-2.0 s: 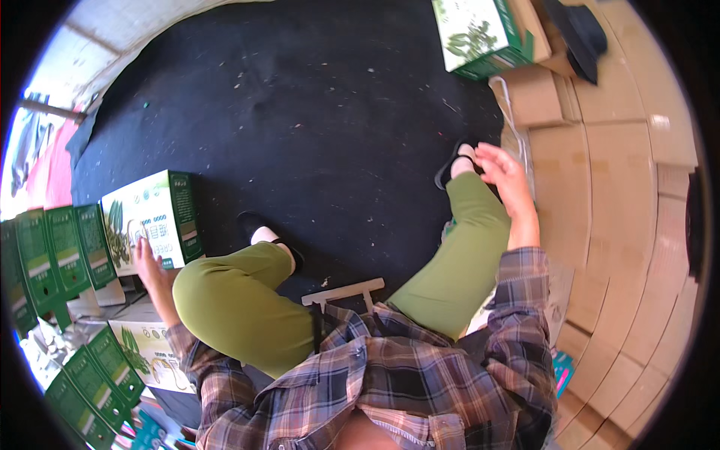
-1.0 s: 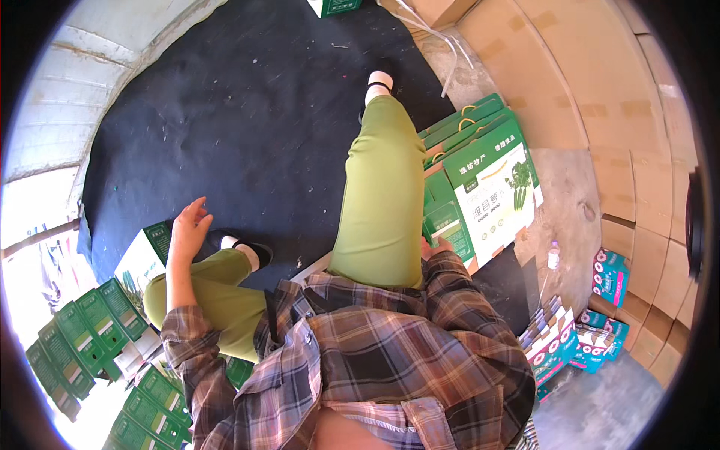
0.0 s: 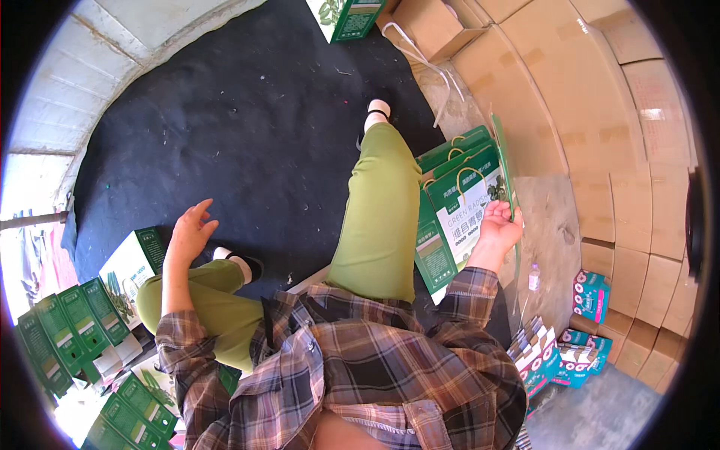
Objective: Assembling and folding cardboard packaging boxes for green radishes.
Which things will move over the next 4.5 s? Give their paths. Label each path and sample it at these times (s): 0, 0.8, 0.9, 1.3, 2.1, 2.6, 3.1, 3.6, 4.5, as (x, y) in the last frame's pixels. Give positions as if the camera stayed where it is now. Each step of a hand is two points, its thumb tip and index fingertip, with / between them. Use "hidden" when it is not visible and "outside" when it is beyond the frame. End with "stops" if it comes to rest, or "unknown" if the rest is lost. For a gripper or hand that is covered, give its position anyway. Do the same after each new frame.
green and white radish box: (506, 186) (215, 126) (206, 133) (188, 158) (194, 165) (222, 163) (227, 156) (221, 162) (233, 156)
left hand: (213, 221)/(209, 196) (97, 213)/(100, 207) (90, 218)/(95, 212) (96, 211)/(109, 192) (124, 197)/(123, 193) (148, 193)/(144, 188) (153, 199)/(146, 194) (166, 197)/(144, 178) (202, 186)/(180, 148)
right hand: (520, 208)/(512, 206) (327, 127)/(317, 121) (326, 128)/(315, 124) (328, 85)/(331, 67) (334, 72)/(357, 53) (317, 104)/(344, 59) (342, 95)/(341, 71) (331, 94)/(329, 85) (317, 115)/(307, 87)

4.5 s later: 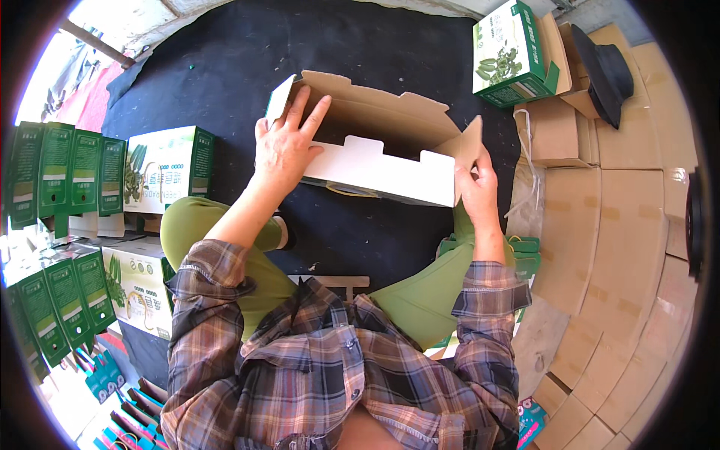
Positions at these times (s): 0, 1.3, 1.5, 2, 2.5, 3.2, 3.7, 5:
green and white radish box: (377, 144) (371, 141) (366, 140) (364, 142) (363, 163) (359, 182) (357, 172) (350, 180)
left hand: (317, 142)/(330, 96) (312, 152)/(327, 139) (309, 153)/(323, 138) (289, 120)/(290, 111) (318, 144)/(308, 92) (299, 120)/(284, 109) (278, 160)/(275, 142) (288, 177)/(281, 153)
right hand: (458, 162)/(467, 133) (436, 154)/(437, 120) (436, 154)/(439, 117) (433, 153)/(450, 125) (431, 169)/(439, 154) (456, 149)/(460, 146) (456, 164)/(444, 168) (435, 177)/(432, 167)

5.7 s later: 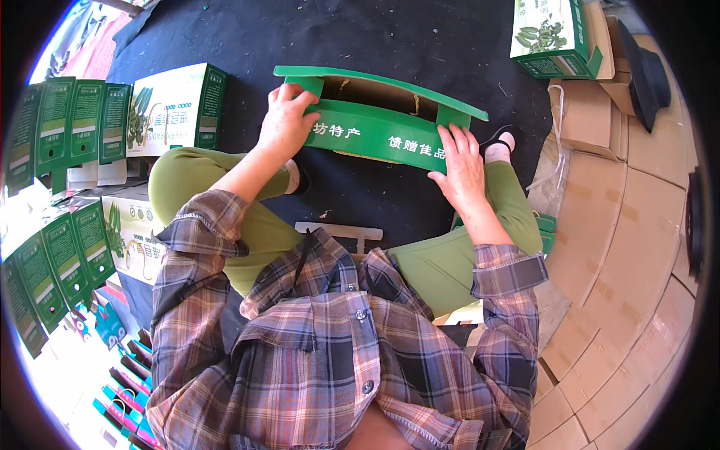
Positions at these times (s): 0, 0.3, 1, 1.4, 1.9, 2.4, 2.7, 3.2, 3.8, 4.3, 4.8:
green and white radish box: (377, 120) (381, 118) (377, 118) (380, 104) (339, 54) (157, 36) (163, 107) (152, 109) (151, 112) (147, 105) (147, 105)
left hand: (315, 117)/(316, 92) (319, 146)/(334, 101) (338, 149)/(348, 98) (348, 129)/(360, 102) (323, 86)/(295, 53) (147, 66)/(159, 65) (154, 129)/(164, 127) (141, 139)/(151, 133) (138, 144)/(154, 140) (141, 90)/(140, 83) (310, 135)/(319, 107)
right hand: (435, 172)/(442, 126) (437, 166)/(442, 122) (432, 164)/(437, 117) (443, 155)/(454, 106) (543, 157)/(550, 136) (543, 198)/(549, 184) (544, 199)/(542, 188) (542, 195)/(537, 186) (539, 196)/(535, 186) (528, 195)/(528, 187) (485, 243)/(482, 241)

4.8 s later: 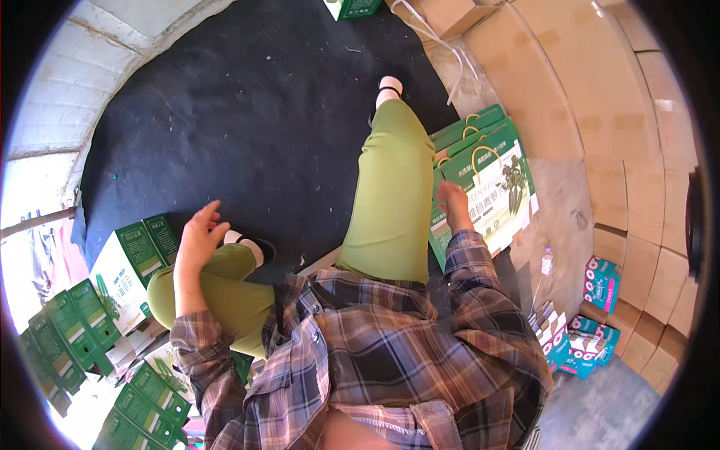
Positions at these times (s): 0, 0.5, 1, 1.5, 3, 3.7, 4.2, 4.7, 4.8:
green and white radish box: (486, 197) (476, 204) (510, 201) (357, 72) (148, 196) (129, 186) (176, 171) (162, 179) (157, 174)
right hand: (444, 179)/(441, 180) (434, 234)/(425, 235) (511, 210)/(502, 209) (448, 143)/(436, 129) (327, 64)/(387, 33) (347, 57)/(344, 31) unknown

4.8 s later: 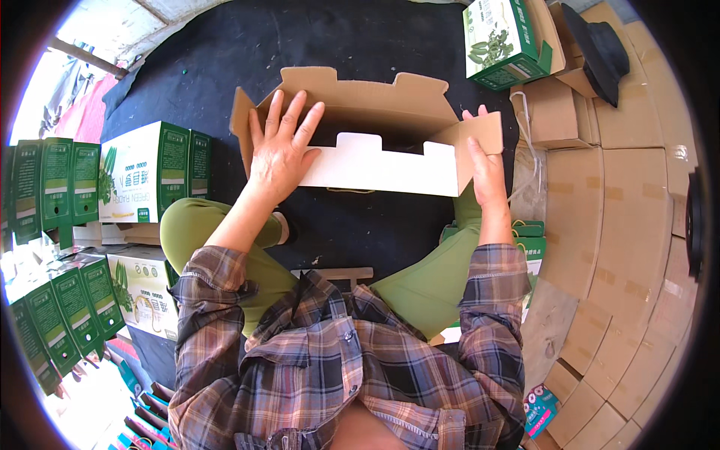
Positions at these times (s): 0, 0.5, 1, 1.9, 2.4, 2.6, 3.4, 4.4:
green and white radish box: (369, 135) (360, 138) (356, 135) (361, 158) (357, 196) (356, 197) (355, 148) (353, 149)
left hand: (314, 146)/(323, 101) (311, 148)/(324, 121) (287, 149)/(293, 128) (303, 148)/(296, 104) (258, 125)/(265, 136) (268, 148)/(273, 148) (264, 143)/(272, 149) (255, 153)/(267, 109)
right hand: (473, 131)/(480, 106) (436, 152)/(436, 116) (436, 149)/(439, 111) (422, 152)/(440, 123) (453, 145)/(438, 157) (445, 153)/(429, 167) (439, 172)/(439, 163) (451, 166)/(452, 155)

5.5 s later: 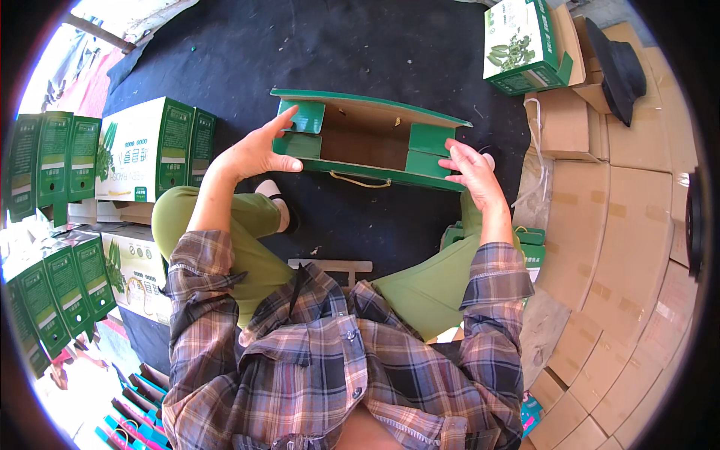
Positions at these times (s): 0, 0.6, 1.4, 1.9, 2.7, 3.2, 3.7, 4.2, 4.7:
green and white radish box: (369, 139) (366, 139) (367, 135) (344, 106) (91, 245) (128, 291) (137, 276) (152, 313) (152, 313)
left hand: (305, 164)/(296, 104) (304, 154)/(312, 126) (329, 168)/(339, 126) (321, 145)/(307, 102) (96, 284)/(100, 270) (131, 334)/(134, 322) (135, 323)/(142, 312) (101, 229)/(94, 214) (277, 158)/(286, 139)
right hand: (453, 143)/(447, 141) (420, 188)/(423, 144) (425, 183)/(424, 139) (482, 149)/(491, 126) (492, 165)/(496, 150) (493, 166)/(497, 154) (507, 176)/(509, 163) (511, 223)/(512, 217) (440, 294)/(435, 291)

